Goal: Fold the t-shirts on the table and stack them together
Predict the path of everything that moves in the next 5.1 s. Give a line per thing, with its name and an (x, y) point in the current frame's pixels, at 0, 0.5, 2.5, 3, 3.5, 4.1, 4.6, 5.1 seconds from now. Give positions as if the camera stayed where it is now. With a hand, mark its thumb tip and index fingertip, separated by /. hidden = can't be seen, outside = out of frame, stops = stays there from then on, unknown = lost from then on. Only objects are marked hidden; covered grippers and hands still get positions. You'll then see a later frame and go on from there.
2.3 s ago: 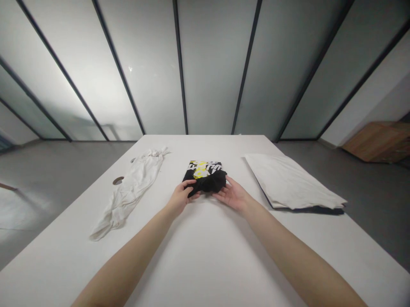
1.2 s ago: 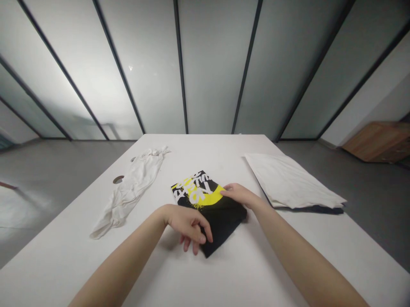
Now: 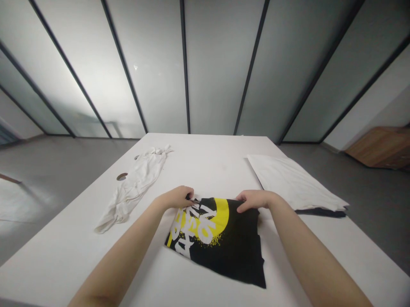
black t-shirt with yellow and white print: (219, 235) (204, 206) (284, 144) (292, 174) (300, 185) stops
white t-shirt: (137, 184) (137, 184) (137, 184) (137, 184) (137, 184) (139, 181) (210, 242) (212, 246)
left hand: (192, 205)/(191, 201) (184, 187)/(182, 184) (176, 177)/(178, 177) (176, 177)/(177, 177) (177, 178)/(178, 178) (164, 182)/(160, 182) (206, 194)/(203, 186) (201, 195)/(212, 196)
right hand: (237, 212)/(235, 211) (225, 192)/(226, 194) (299, 149)/(297, 138) (292, 181)/(295, 172) (285, 205)/(285, 198) (238, 198)/(239, 196) (230, 206)/(229, 193) (227, 205)/(231, 209)

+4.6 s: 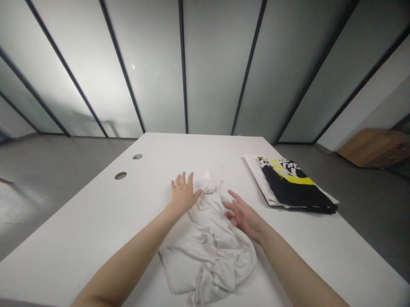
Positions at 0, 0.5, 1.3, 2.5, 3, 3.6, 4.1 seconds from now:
white t-shirt: (208, 239) (211, 242) (213, 242) (211, 249) (212, 246) (210, 237) (219, 205)
left hand: (205, 192)/(201, 185) (199, 193)/(211, 194) (194, 185)/(187, 188) (224, 206)/(217, 206) (205, 184)/(198, 188) (206, 165)/(201, 172) (174, 153)/(171, 161)
right hand: (227, 204)/(227, 192) (225, 203)/(229, 207) (241, 196)/(239, 191) (238, 197)/(234, 195) (245, 198)/(247, 192) (220, 238)/(217, 234) (267, 185)/(256, 187)

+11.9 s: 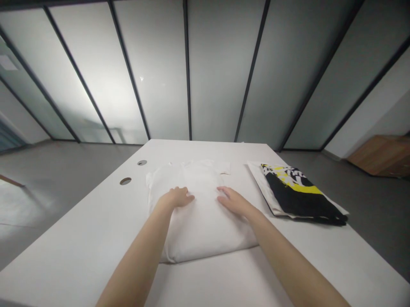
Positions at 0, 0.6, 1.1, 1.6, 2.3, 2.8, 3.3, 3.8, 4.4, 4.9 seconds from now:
white t-shirt: (204, 209) (207, 197) (207, 192) (203, 184) (206, 185) (206, 181) (207, 179) (205, 181) stops
left hand: (193, 196)/(186, 191) (186, 186)/(184, 184) (196, 194)/(191, 185) unknown
right hand: (219, 198)/(216, 189) (239, 193)/(237, 189) (221, 199)/(220, 198) (230, 194)/(234, 192) (233, 195)/(226, 186) (232, 190)/(228, 179) (237, 191)/(233, 175) (233, 186)/(230, 183) (238, 187)/(237, 172) (242, 180)/(240, 170)

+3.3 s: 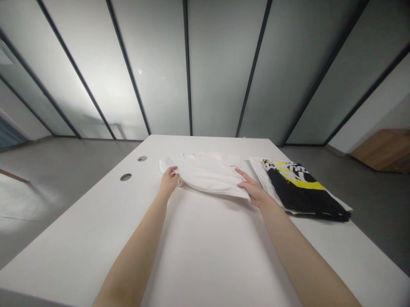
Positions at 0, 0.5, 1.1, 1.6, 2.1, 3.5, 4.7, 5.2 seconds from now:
white t-shirt: (208, 175) (206, 177) (209, 179) (208, 178) (206, 194) (210, 219) (205, 229) (205, 227)
left hand: (179, 175)/(178, 168) (185, 174)/(181, 169) (180, 177)/(179, 159) (175, 168)/(170, 152) (171, 188)/(166, 183) (197, 190)/(196, 180) (176, 190)/(174, 188) (160, 186)/(167, 183)
right hand: (237, 187)/(234, 170) (233, 182)/(231, 178) (239, 183)/(238, 168) (243, 176)/(241, 166) (246, 189)/(245, 189) (222, 193)/(222, 183) (238, 187)/(238, 181) (252, 196)/(239, 192)

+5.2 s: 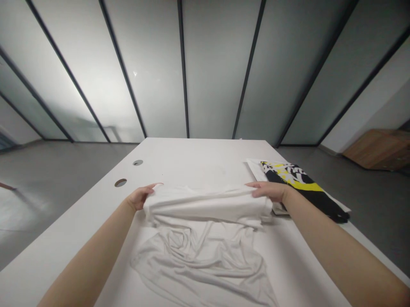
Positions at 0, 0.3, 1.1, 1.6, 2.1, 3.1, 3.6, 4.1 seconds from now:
white t-shirt: (205, 235) (208, 240) (201, 222) (198, 230) (196, 225) (197, 226) (199, 223) (208, 222)
left hand: (157, 191)/(165, 188) (153, 201)/(161, 195) (184, 199)/(180, 190) (154, 191)/(147, 190) (153, 176)/(152, 178) (181, 186)/(177, 178) (177, 181)/(176, 174) (209, 195)/(203, 184)
right hand: (253, 200)/(239, 195) (254, 207)/(241, 205) (215, 196)/(216, 185) (217, 201)/(220, 193) (209, 189)/(212, 177) (213, 192)/(213, 182) (239, 179)/(244, 177) (245, 174)/(245, 172)

